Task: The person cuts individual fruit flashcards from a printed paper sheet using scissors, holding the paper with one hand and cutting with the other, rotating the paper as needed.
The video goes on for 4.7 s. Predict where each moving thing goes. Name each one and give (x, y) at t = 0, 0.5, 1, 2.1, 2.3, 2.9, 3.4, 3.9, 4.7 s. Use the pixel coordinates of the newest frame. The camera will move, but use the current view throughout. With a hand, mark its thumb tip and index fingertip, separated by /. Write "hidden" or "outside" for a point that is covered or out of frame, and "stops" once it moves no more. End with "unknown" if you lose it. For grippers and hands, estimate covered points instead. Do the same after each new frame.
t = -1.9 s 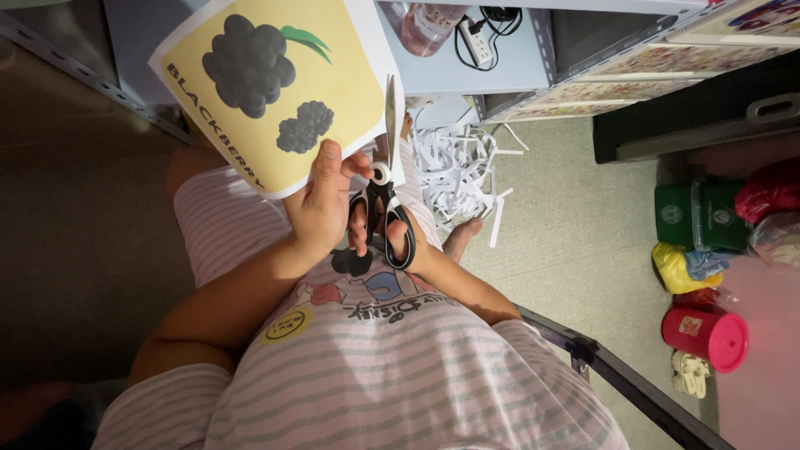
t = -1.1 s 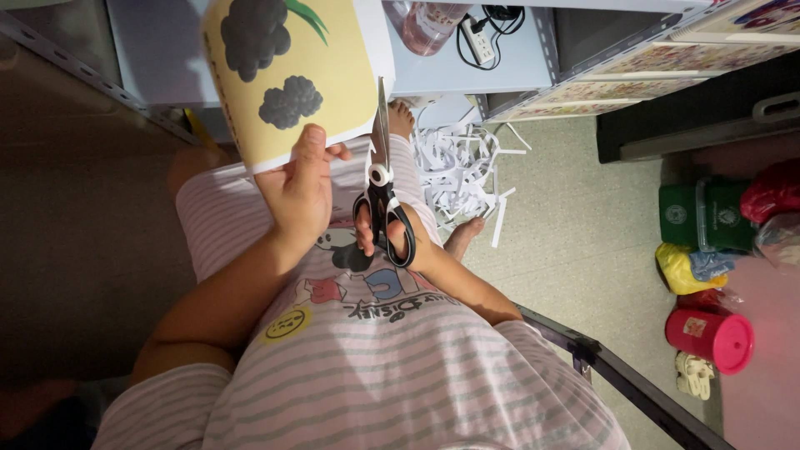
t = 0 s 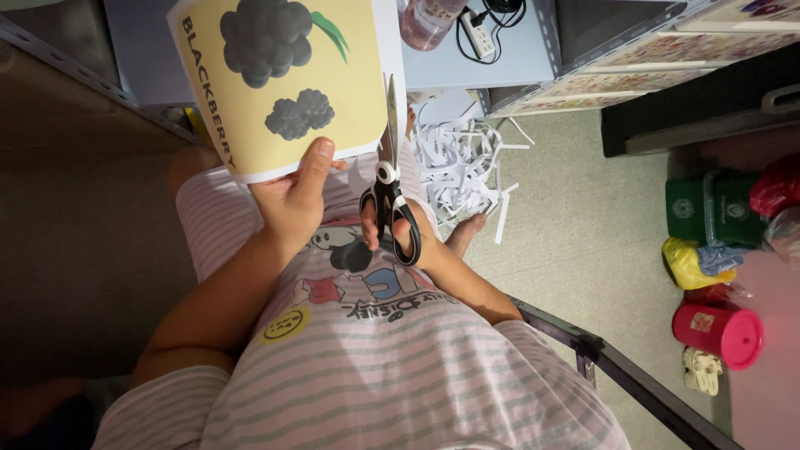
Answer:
yellow blackberry flashcard sheet: (288, 77) (287, 75) (302, 84) (329, 104) (324, 103) (345, 114) (296, 74) (263, 76) (287, 59)
black and white scissors: (388, 176) (389, 178) (397, 174) (411, 172) (413, 170) (426, 165) (407, 166) (381, 181) (402, 204)
left hand: (326, 146)/(313, 119) (327, 144)/(311, 113) (335, 158)/(330, 133) (351, 172)/(354, 155) (352, 173)/(357, 161) (363, 183)/(368, 179) (318, 145)/(254, 99) (273, 134)/(113, 71) (260, 103)/(236, 59)
right hand: (405, 227)/(368, 229) (402, 226)/(372, 236) (403, 218)/(372, 230) (414, 212)/(380, 225) (414, 212)/(380, 227) (428, 208)/(388, 220) (412, 211)/(382, 225) (390, 223)/(371, 231) (394, 248)/(381, 222)

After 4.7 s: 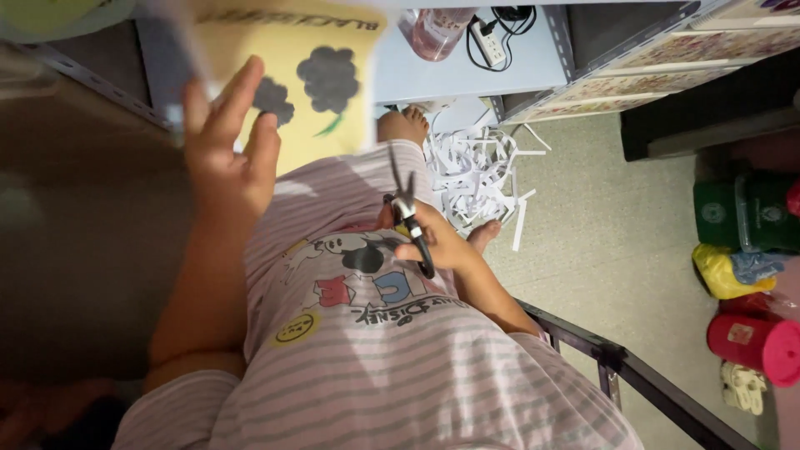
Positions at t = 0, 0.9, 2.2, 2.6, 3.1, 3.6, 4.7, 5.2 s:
yellow blackberry flashcard sheet: (290, 75) (279, 94) (289, 108) (296, 109) (293, 106) (279, 99) (259, 82) (258, 84)
black and white scissors: (405, 210) (408, 187) (418, 165) (421, 162) (419, 160) (414, 163) (405, 171) (406, 172)
left hand: (266, 117)/(242, 77) (314, 156)/(252, 125) (341, 180)/(288, 151) (345, 185)/(293, 153) (343, 182)/(290, 148) (333, 174)/(279, 144) (299, 140)/(252, 103) (299, 143)/(250, 108)
right hand: (397, 253)/(386, 228) (388, 237)/(369, 206) (404, 206)/(382, 200) (411, 201)/(382, 204) (413, 200)/(380, 204) (410, 204)/(383, 209) (404, 213)/(387, 211) (407, 218)/(387, 214)

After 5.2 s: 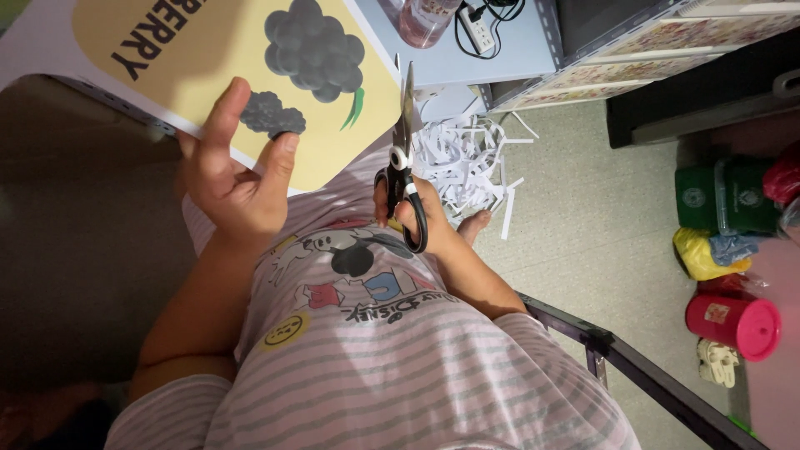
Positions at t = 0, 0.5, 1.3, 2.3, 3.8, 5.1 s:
yellow blackberry flashcard sheet: (242, 69) (236, 63) (238, 59) (240, 61) (263, 75) (279, 81)
black and white scissors: (400, 162) (397, 163) (389, 173) stops
left hand: (288, 132)/(234, 95) (277, 125)/(229, 86) (256, 105)/(214, 51) (252, 103)/(217, 52) (271, 123)/(241, 71) (280, 131)/(255, 79)
right hand: (403, 210)/(380, 206) (401, 211)/(382, 213) (395, 218)/(385, 227) (390, 224)/(392, 230) (394, 222)/(381, 226) (393, 220)/(387, 229)

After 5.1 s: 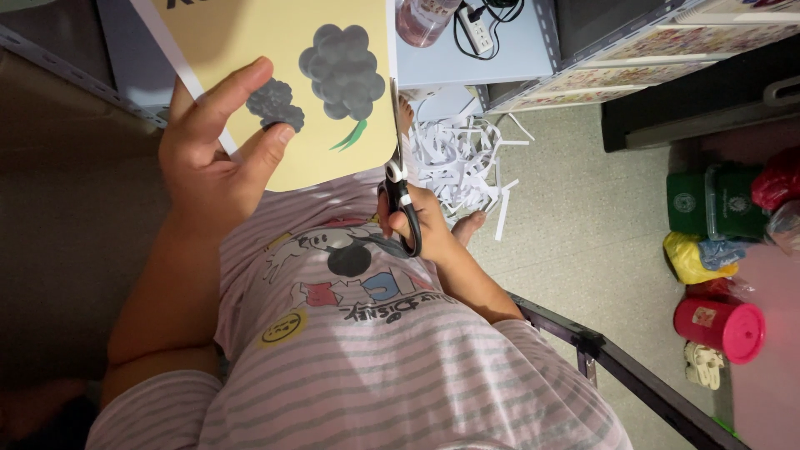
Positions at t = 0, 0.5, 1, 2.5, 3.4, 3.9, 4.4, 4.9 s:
yellow blackberry flashcard sheet: (282, 75) (300, 82) (305, 86) (344, 110) (354, 122) (350, 119) (350, 120) (344, 105)
black and white scissors: (395, 174) (401, 175) (405, 172) (425, 163) (431, 151) (429, 148) (428, 146) (424, 143)
left hand: (282, 126)/(259, 73) (293, 138)/(272, 83) (295, 140)/(277, 85) (323, 172)/(318, 123) (326, 180)/(328, 138) (320, 177)/(324, 134) (322, 177)/(326, 135) (295, 156)/(279, 105)
right hand: (394, 219)/(387, 228) (400, 218)/(379, 217) (398, 213)/(385, 215) (391, 195)/(385, 180) (406, 186)/(397, 167) (403, 187)/(394, 164) (406, 183)/(394, 166) (401, 186)/(396, 186)

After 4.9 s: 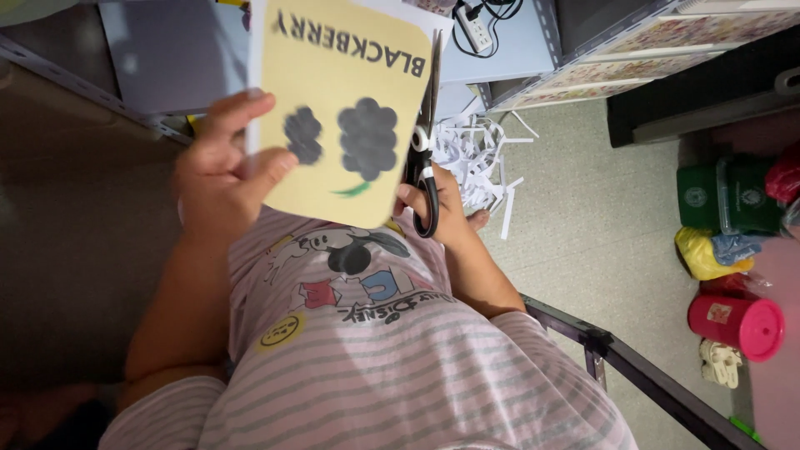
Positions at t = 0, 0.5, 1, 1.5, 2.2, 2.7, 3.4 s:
yellow blackberry flashcard sheet: (340, 106) (355, 129) (345, 124) (360, 113) (340, 96) (347, 107) (347, 108)
black and white scissors: (422, 143) (434, 143) (433, 143) (433, 138) (433, 151) (441, 143) (442, 142)
left hand: (293, 158)/(275, 108) (298, 172)/(296, 125) (287, 169)/(286, 121) (296, 171)/(269, 108) (325, 185)/(288, 142) (338, 198)/(302, 166) (335, 196)/(302, 163)
right hand: (400, 185)/(396, 186) (407, 190)/(401, 171) (412, 188)/(410, 189) (401, 183)/(403, 191) (406, 204)/(393, 176) (405, 188)/(396, 172) (420, 182)/(401, 190)

